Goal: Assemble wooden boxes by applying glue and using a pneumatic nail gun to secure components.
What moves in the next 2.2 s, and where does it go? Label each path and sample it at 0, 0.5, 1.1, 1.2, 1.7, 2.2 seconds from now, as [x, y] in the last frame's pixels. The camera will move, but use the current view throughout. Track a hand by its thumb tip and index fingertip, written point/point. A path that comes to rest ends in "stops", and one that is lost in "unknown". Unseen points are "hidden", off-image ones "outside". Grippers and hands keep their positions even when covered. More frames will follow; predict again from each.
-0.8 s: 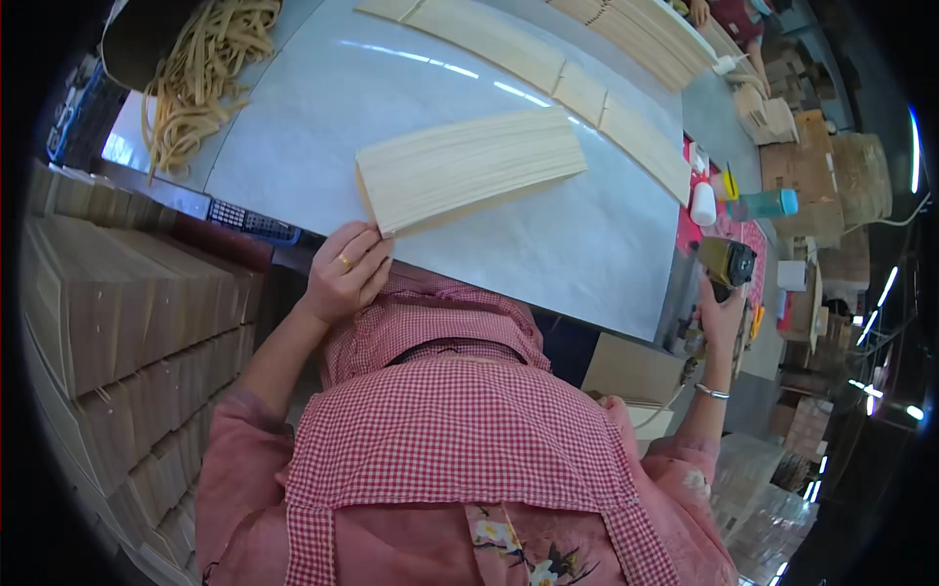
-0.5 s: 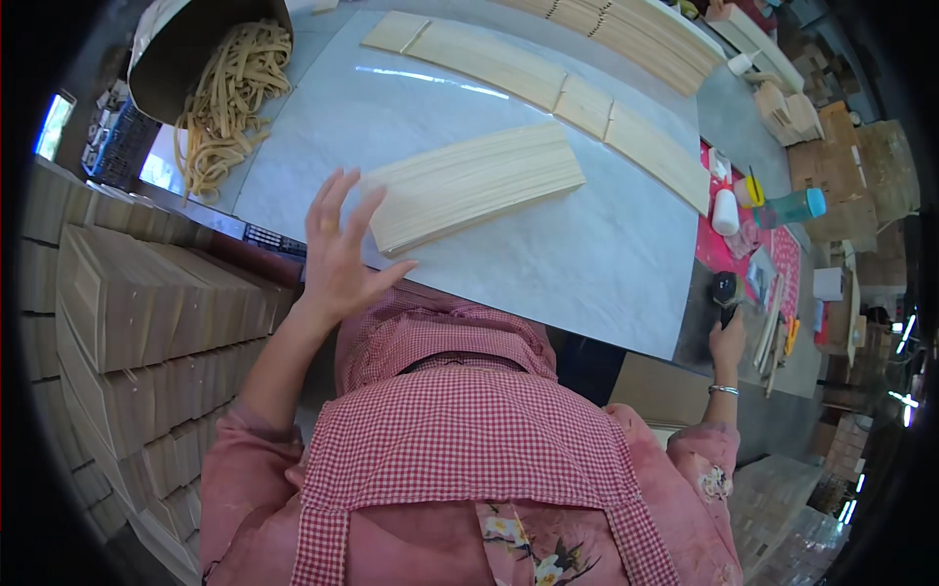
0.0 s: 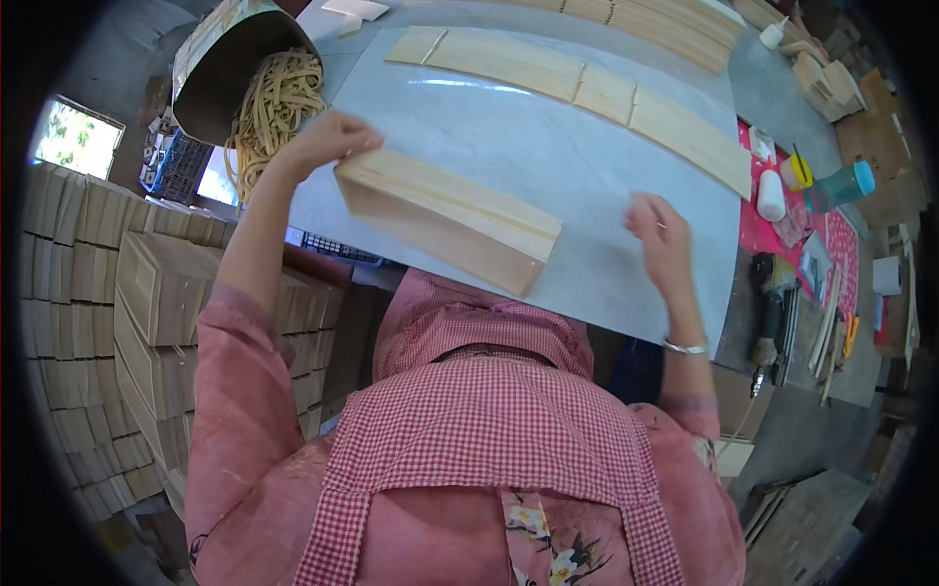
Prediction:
rectangular wooden box: [449, 220] [469, 199] [470, 188] [471, 188] [471, 189] [473, 181]
left hand: [382, 137]/[370, 156] [446, 74]/[430, 45] [547, 269]/[580, 199] [552, 271]/[583, 205] [550, 270]/[578, 204] [549, 234]/[541, 177]
right hand: [637, 207]/[630, 200] [593, 206]/[581, 209] [576, 215]/[571, 222] [586, 213]/[581, 218] [577, 218]/[570, 220] [580, 194]/[590, 170]

